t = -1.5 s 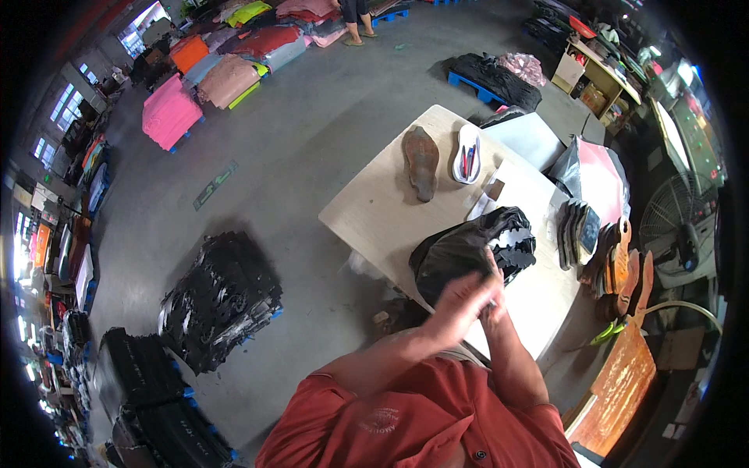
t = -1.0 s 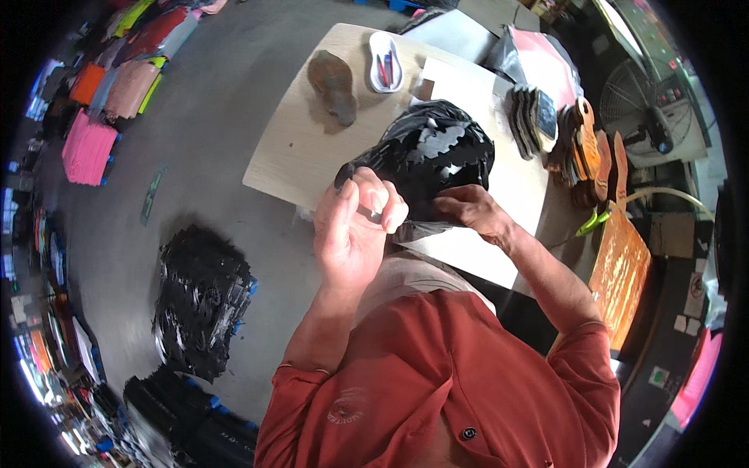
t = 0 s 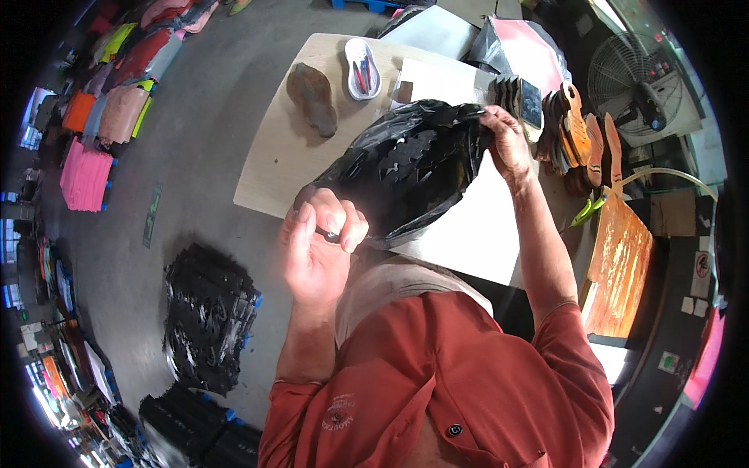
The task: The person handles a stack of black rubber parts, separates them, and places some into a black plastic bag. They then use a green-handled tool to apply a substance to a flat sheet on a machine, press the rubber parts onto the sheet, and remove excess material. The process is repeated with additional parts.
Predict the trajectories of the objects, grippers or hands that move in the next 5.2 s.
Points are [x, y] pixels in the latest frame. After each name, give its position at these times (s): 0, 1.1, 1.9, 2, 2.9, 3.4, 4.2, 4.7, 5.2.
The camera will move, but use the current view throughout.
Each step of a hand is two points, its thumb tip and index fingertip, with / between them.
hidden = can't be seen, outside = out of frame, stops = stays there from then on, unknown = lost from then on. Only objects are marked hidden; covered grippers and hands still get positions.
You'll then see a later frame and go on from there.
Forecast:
black plastic bag: [404, 170] [404, 158] [473, 206] stops
left hand: [297, 204]/[324, 236] [267, 181]/[297, 184] [318, 260]/[331, 258] [387, 273]/[395, 276] [441, 327]/[438, 330] [503, 416]/[507, 411] [580, 372]/[591, 359] [581, 374]/[589, 371] [584, 380]/[592, 372]
right hand: [479, 118]/[475, 114] [540, 105]/[531, 94] [576, 394]/[573, 371] [577, 407]/[568, 395] [404, 402]/[405, 394] [469, 466]/[477, 465] outside outside outside

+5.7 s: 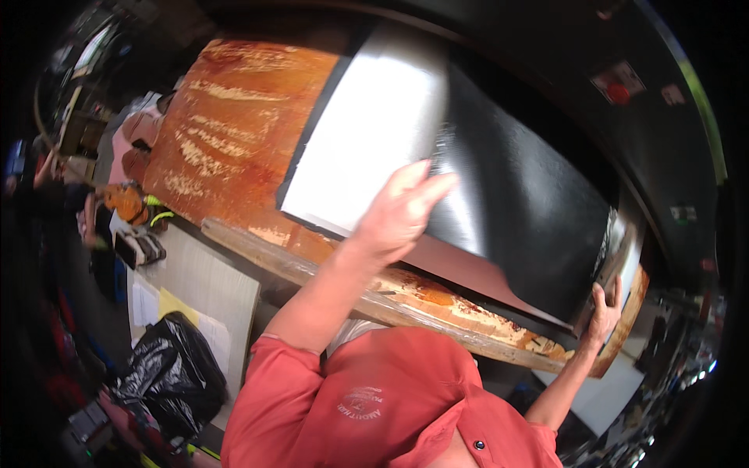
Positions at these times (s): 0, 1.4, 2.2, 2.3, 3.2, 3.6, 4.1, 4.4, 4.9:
black rubber sheet: [527, 205] [563, 190] [577, 128] [586, 114] [580, 116] [581, 122] [579, 123] [573, 120] [568, 112]
sole-shaped metal cutting die: [606, 281] [614, 324] stops
green air blow gun with hose: [159, 211] [190, 216] [398, 163] [419, 59] [392, 46] [493, 169] [341, 121] [304, 141] [254, 159]
left hand: [449, 180]/[457, 188] [174, 216]/[173, 206] [474, 244]/[467, 172] [502, 75]/[477, 58] [431, 2]/[403, 11] [522, 142]/[500, 133] [367, 84]/[340, 83] [307, 103]/[285, 108] [266, 124]/[245, 134]
right hand: [596, 288]/[613, 275] [540, 238]/[538, 232] [648, 173]/[647, 151] [653, 148]/[649, 135] [656, 146]/[647, 147] [651, 147]/[642, 147] [647, 152]/[638, 157] [639, 148]/[630, 156] [634, 150]/[624, 155]

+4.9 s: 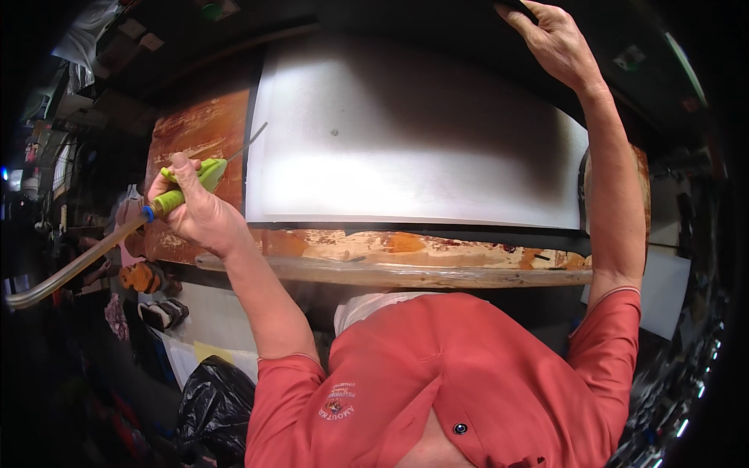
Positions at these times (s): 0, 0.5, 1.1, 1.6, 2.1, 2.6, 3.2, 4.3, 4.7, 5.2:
black rubber sheet: [462, 29] [467, 30] [477, 30] [469, 28] [466, 34] [457, 31] [460, 44] [460, 45] [461, 39] [465, 41]
green air blow gun with hose: [193, 185] [299, 150] [378, 159] [243, 121] [410, 156] [245, 173] [317, 160] [412, 182] [500, 220] [315, 165]
left hand: [184, 157]/[179, 170] [304, 123]/[290, 130] [396, 141]/[379, 136] [235, 91]/[228, 106] [431, 138]/[415, 134] [228, 157]/[221, 169] [314, 135]/[303, 144] [431, 174]/[410, 175] [517, 223]/[504, 214] [333, 142]/[311, 153]
right hand: [504, 13]/[502, 25] [505, 16]/[505, 29] [507, 17]/[508, 25] [497, 11]/[505, 25] [493, 23]/[500, 39] [479, 22]/[485, 26] [479, 28]/[486, 35] [461, 43]/[463, 44] [456, 48]/[454, 44] [465, 46]/[465, 46]

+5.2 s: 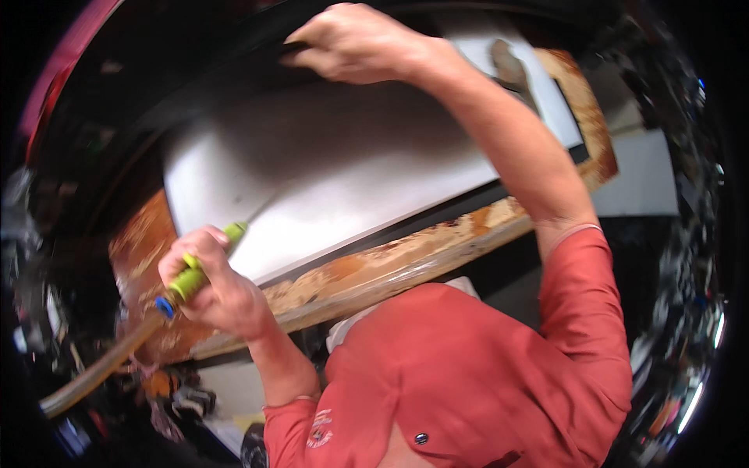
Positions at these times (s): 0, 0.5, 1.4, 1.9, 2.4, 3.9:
black rubber sheet: [293, 56] [288, 65] [301, 60] [297, 22] [297, 32] [413, 50]
green air blow gun with hose: [205, 263] [142, 259] [247, 166] [232, 117] [289, 144] [190, 229]
left hand: [208, 237]/[198, 253] [117, 250]/[122, 257] [229, 138]/[228, 145] [233, 97]/[220, 97] [299, 108]/[284, 116] [173, 222]/[181, 240]
right hand: [292, 62]/[298, 59] [296, 59]/[294, 43] [315, 55]/[315, 44] outside [290, 4]/outside [516, 43]/[506, 38]

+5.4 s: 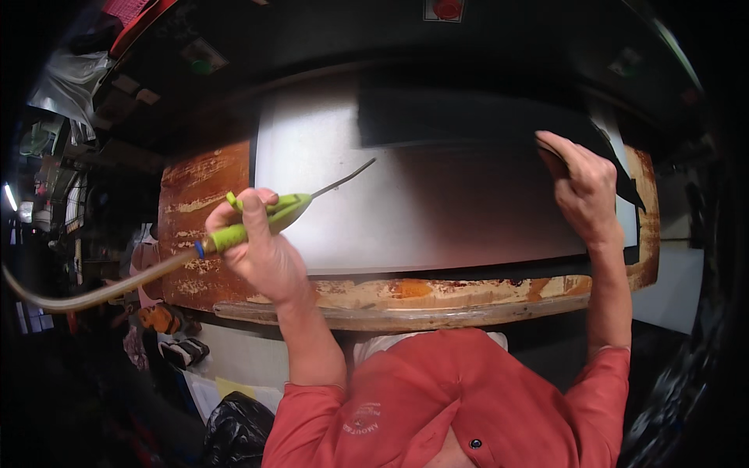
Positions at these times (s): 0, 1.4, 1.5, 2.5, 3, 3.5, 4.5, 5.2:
black rubber sheet: [480, 117] [501, 116] [503, 110] [431, 165] [428, 161] [427, 162] [469, 168] [493, 169]
sole-shaped metal cutting die: [600, 197] [600, 197] [600, 197] [600, 197] [600, 197] [600, 197] [599, 180] [636, 215]
green air blow gun with hose: [260, 222] [431, 179] [429, 182] hidden [95, 72] [112, 61] hidden hidden
left hand: [252, 200]/[239, 205] [468, 163]/[449, 143] [465, 166]/[448, 147] unknown
right hand: [555, 154]/[541, 133] [442, 138]/[452, 138] [440, 143]/[451, 142] [430, 244]/[420, 204] [437, 242]/[429, 206] [442, 242]/[438, 203] [573, 214]/[610, 193] [634, 233]/[638, 211]

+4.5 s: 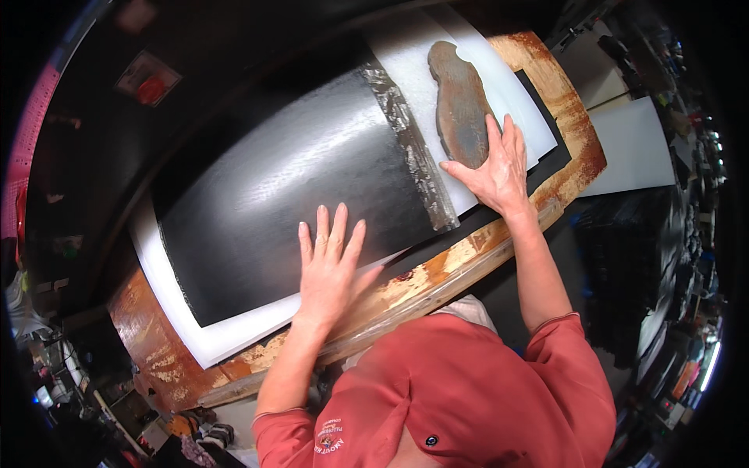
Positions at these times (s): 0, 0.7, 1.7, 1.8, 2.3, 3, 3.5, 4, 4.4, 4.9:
black rubber sheet: [293, 193] [315, 179] [332, 157] [351, 152] [360, 156] [343, 174] [346, 167] [361, 158] [360, 160] [353, 161]
sole-shaped metal cutting die: [461, 105] [537, 116] [548, 116] [546, 114] [546, 113] [550, 116] [550, 116] [550, 116] [545, 112] [553, 112]
left hand: [375, 268]/[360, 219] [387, 260]/[380, 213] [456, 165]/[427, 169] [474, 141]/[447, 145] [514, 126]/[487, 127] [251, 250]/[235, 263] [230, 243]/[239, 244] [229, 226]/[224, 235] [246, 246]/[228, 240] [251, 243]/[229, 233]
right hand: [448, 162]/[486, 111] [542, 142]/[540, 108] [541, 156]/[551, 119] [541, 156]/[551, 119] [541, 156]/[552, 119] [479, 128]/[483, 116] [487, 117]/[499, 131] [482, 113]/[498, 128] [536, 138]/[552, 105] [559, 138]/[561, 107]

